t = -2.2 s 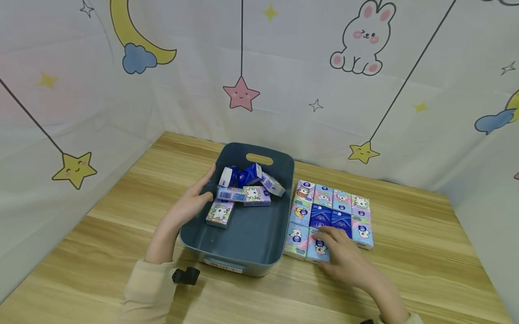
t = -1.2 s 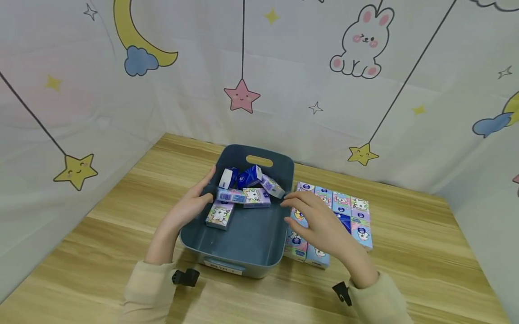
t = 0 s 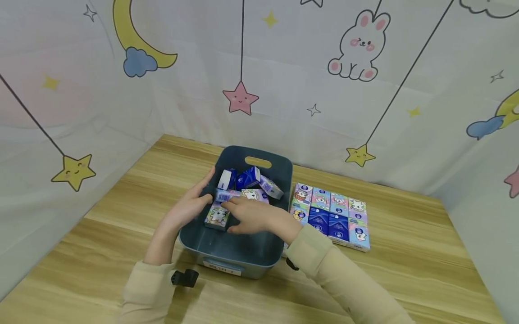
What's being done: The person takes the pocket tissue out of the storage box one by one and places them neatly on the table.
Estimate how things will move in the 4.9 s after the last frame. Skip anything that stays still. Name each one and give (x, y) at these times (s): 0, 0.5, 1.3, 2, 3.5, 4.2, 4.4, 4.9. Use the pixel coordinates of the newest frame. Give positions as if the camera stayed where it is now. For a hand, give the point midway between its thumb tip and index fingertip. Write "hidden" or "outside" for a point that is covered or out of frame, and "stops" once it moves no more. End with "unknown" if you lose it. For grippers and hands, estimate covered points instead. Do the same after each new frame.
purple cartoon pocket tissue pack: (217, 216) (216, 216) (216, 216) (223, 234) (254, 213) (298, 227) (305, 233) (327, 247)
right hand: (221, 216) (220, 216) (217, 223) (220, 233) (250, 218) (294, 229) (300, 235) (320, 247)

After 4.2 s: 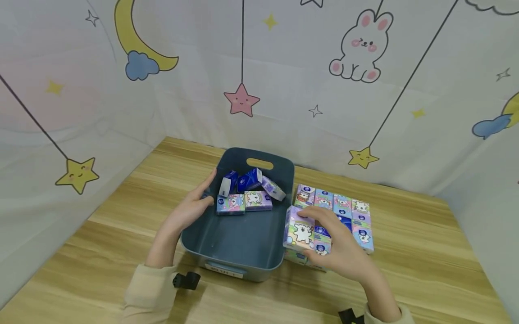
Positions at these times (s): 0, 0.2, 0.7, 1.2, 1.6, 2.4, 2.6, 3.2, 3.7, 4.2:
purple cartoon pocket tissue pack: (300, 229) (306, 235) (329, 249) (345, 257) (345, 257) (343, 257) stops
right hand: (296, 231) (302, 238) (322, 249) (336, 257) (338, 259) (335, 259) (334, 259) (326, 247) (313, 222) (293, 192)

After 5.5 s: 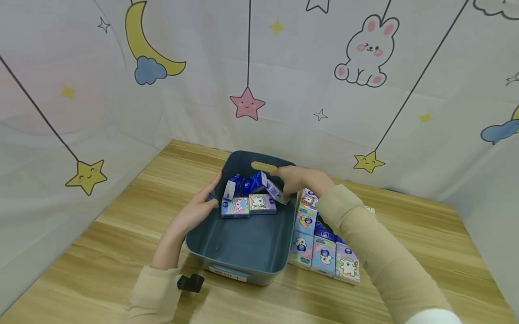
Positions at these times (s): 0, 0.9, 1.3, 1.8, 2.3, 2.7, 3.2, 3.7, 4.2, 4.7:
purple cartoon pocket tissue pack: (277, 192) (271, 193) (269, 194) (269, 191) (271, 191) (278, 194) (294, 204) (315, 221) (329, 236) (349, 246)
right hand: (270, 186) (263, 190) (257, 189) (257, 189) (257, 189) (264, 191) (280, 201) (300, 217) (314, 230) (332, 240)

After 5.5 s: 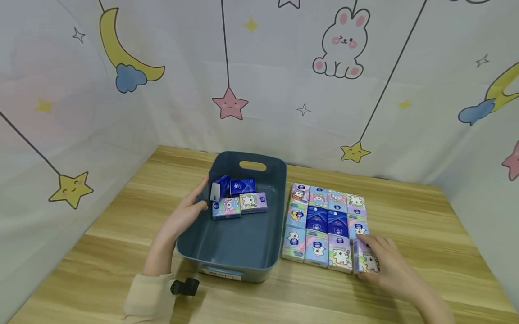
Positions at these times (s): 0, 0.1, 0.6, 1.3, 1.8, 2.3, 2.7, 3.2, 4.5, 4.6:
right hand: (351, 251) (350, 253) (346, 254) (342, 251) (323, 233) (277, 203) (260, 194) (254, 197) (253, 213) (252, 210)

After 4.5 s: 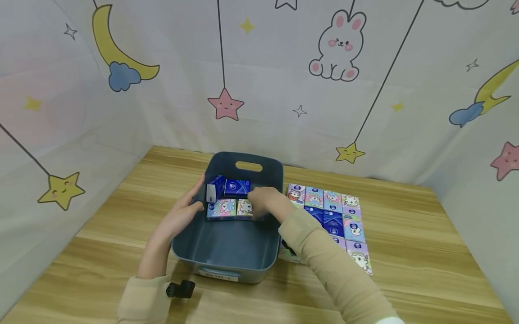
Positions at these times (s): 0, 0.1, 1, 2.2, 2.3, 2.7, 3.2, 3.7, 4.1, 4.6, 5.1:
purple cartoon pocket tissue pack: (250, 209) (250, 209) (243, 193) (281, 209) (285, 213) (294, 236) (295, 264) (290, 277) (291, 280) (289, 279) (289, 276)
right hand: (249, 213) (248, 211) (243, 196) (281, 210) (283, 214) (290, 234) (290, 259) (283, 271) (281, 271) (284, 279) (283, 276)

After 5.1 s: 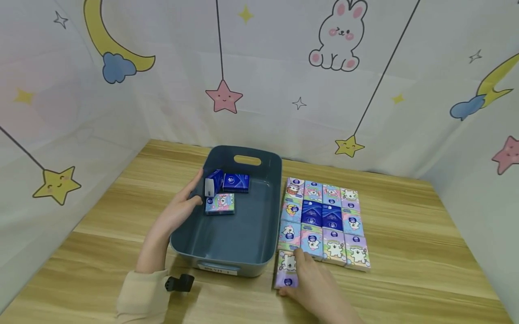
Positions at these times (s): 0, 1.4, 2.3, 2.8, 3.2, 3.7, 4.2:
dark blue pocket tissue pack: (236, 183) (236, 183) (236, 183) (235, 183) (235, 183) (235, 191) (244, 204)
right hand: (281, 270) (257, 199) (237, 176) (232, 179) (232, 184) (230, 191) (240, 200)

